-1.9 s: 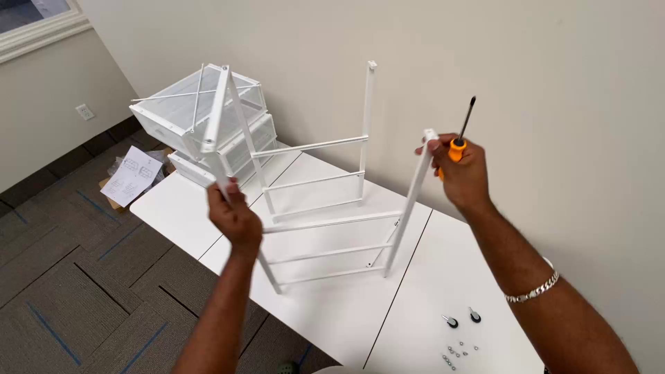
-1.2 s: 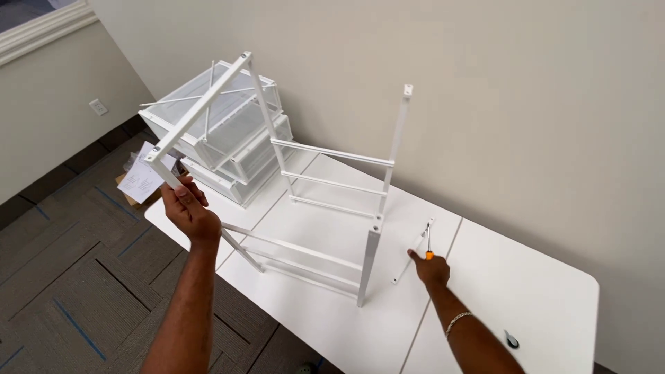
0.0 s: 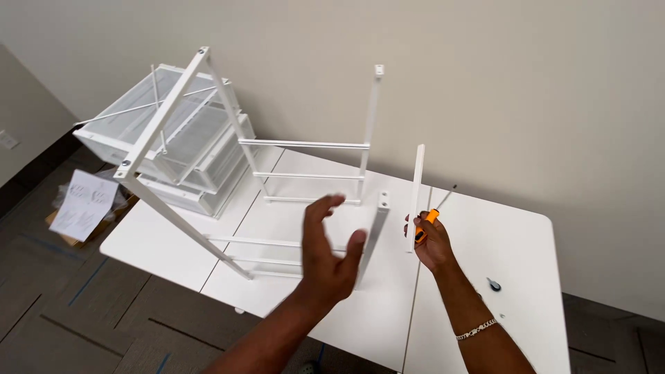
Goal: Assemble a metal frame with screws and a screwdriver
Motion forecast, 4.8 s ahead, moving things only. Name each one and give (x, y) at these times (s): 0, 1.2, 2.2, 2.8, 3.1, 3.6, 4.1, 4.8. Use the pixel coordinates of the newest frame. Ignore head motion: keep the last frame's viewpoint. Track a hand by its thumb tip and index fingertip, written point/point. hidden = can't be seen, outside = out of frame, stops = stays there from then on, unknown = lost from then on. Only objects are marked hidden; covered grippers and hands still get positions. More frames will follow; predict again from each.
orange-handled screwdriver: (434, 212) (445, 260) (376, 200) (363, 190) (385, 205) (480, 150) (475, 150) (472, 150)
white metal frame: (286, 192) (307, 191) (326, 177) (325, 173) (325, 170) (323, 166) (326, 163) (327, 160)
white crossbar with label: (416, 197) (427, 236) (358, 191) (353, 181) (350, 179) (348, 177) (348, 170) (349, 165)
left hand: (361, 234)/(338, 200) (340, 231)/(351, 225) (258, 203)/(266, 186) (283, 199)/(278, 189) (289, 192)/(282, 184) (284, 189)/(277, 187) (273, 186)/(266, 186) (276, 179)/(270, 181)
right hand: (415, 220)/(421, 216) (426, 258)/(423, 260) (357, 194)/(351, 183) (339, 186)/(332, 175) (362, 202)/(362, 200) (450, 156)/(446, 127) (447, 159)/(444, 140) (438, 153)/(437, 139)

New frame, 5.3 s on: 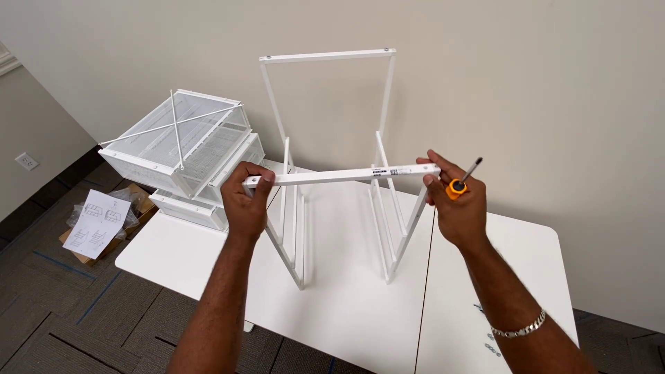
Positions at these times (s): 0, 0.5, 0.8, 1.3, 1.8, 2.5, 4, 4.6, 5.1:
orange-handled screwdriver: (458, 186) (488, 212) (542, 221) (582, 313) (521, 331) (532, 242) (447, 168) (459, 171) (483, 187)
white metal frame: (335, 171) (360, 175) (360, 189) (360, 189) (360, 189) (360, 185) (355, 171) (358, 178) (359, 176)
left hand: (268, 165)/(269, 172) (262, 154)/(272, 150) (253, 169)/(212, 152) (418, 245)/(392, 218) (435, 212)/(388, 186) (448, 205)/(412, 192) (439, 210)/(418, 194) (442, 203)/(418, 191) (450, 206)/(412, 184)
right hand: (428, 177)/(431, 153) (448, 207)/(451, 179) (505, 211)/(506, 191) (558, 302)/(554, 297) (514, 332)/(512, 328) (505, 239)/(502, 233) (434, 199)/(435, 199) (446, 200)/(438, 181) (470, 182)/(456, 192)

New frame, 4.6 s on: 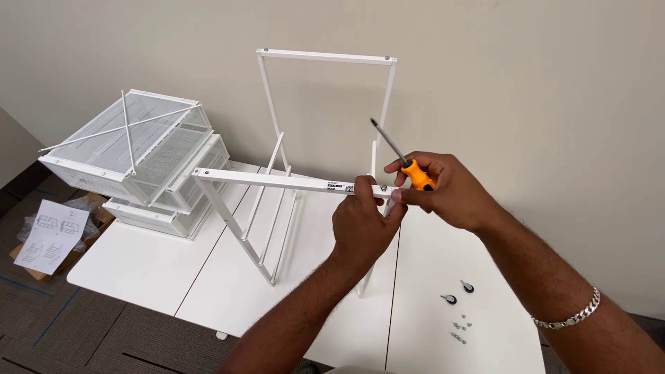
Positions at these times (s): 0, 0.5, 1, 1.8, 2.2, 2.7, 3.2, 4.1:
orange-handled screwdriver: (409, 166) (436, 181) (444, 174) (442, 187) (440, 190) (461, 177) (488, 118) (405, 144)
left hand: (398, 198)/(374, 187) (404, 200)/(367, 181) (385, 204)/(371, 169) (384, 189)/(386, 193) (377, 195)/(383, 197) (378, 197)/(384, 195) (383, 192)/(385, 193) (383, 193)/(384, 191)
right hand: (398, 195)/(391, 177) (424, 177)/(412, 187) (424, 174)/(422, 183) (402, 198)/(424, 204) (402, 198)/(423, 205) (465, 189)/(437, 175) (520, 113)/(555, 81) (391, 135)/(394, 82)

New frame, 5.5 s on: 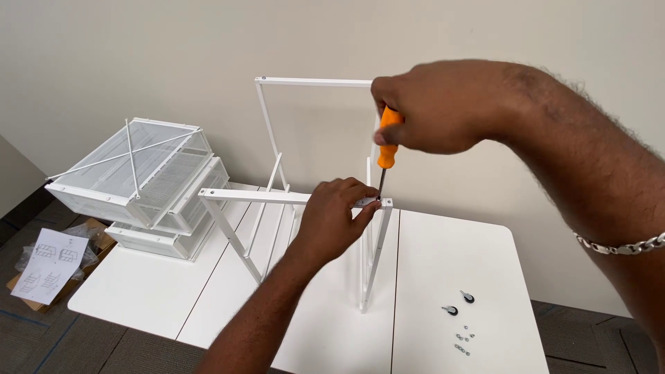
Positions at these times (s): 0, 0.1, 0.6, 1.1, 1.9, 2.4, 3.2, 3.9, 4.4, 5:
left hand: (378, 204)/(376, 199) (377, 201)/(362, 167) (396, 205)/(373, 205) (393, 201)/(371, 204) (401, 207)/(376, 200) stops
right hand: (378, 137)/(403, 130) (368, 120)/(419, 133) (383, 128)/(399, 103) (367, 137)/(411, 121) (381, 129)/(409, 116) (366, 127)/(397, 110) (369, 130)/(414, 127) (366, 131)/(419, 131) (380, 133)/(395, 109) (371, 130)/(409, 133)

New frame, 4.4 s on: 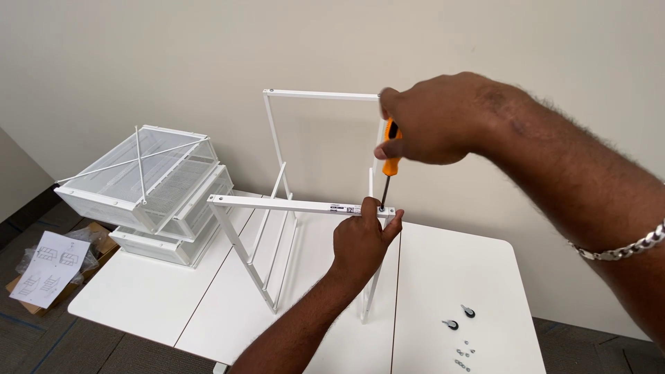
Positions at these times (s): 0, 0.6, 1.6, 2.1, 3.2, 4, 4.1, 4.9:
orange-handled screwdriver: (391, 164) (390, 164) (389, 165) (390, 165) (387, 163) (388, 168) (385, 165) (410, 157)
right hand: (383, 145)/(398, 122) (375, 142)/(411, 145) (371, 143)/(399, 137) (376, 139)/(406, 140) (382, 136)/(392, 128) (380, 152)/(398, 133) (379, 144)/(392, 136) (404, 127)/(444, 140)

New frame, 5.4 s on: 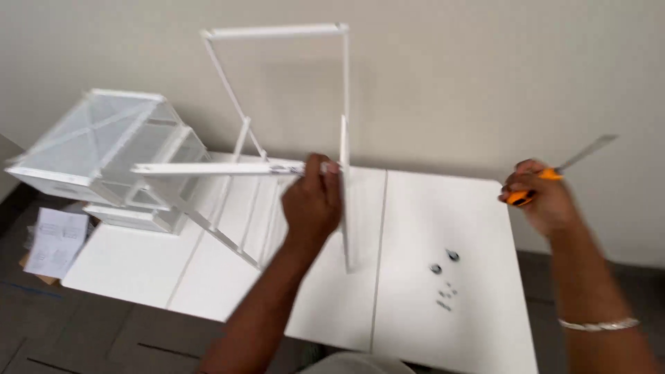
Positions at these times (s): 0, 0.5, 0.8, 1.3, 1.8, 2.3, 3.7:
orange-handled screwdriver: (553, 173) (475, 274) (462, 291) (467, 290) (483, 250) (233, 190) (425, 136)
white metal frame: (275, 156) (290, 184) (290, 188) (274, 183) (285, 157) (285, 157) (270, 151)
white crossbar with label: (237, 168) (259, 168) (269, 168) (232, 170) (260, 165) (260, 165) (252, 163)
left hand: (328, 167)/(329, 170) (332, 164)/(326, 170) (333, 164)/(326, 171) (327, 169)/(313, 150) (197, 216)/(157, 197) (165, 181)/(141, 153) (178, 174)/(172, 175)
right hand: (513, 184)/(520, 176) (462, 274)/(461, 274) (457, 296)/(450, 290) (459, 290)/(458, 288) (462, 248)/(465, 247) (206, 194)/(213, 191) (427, 89)/(413, 95)

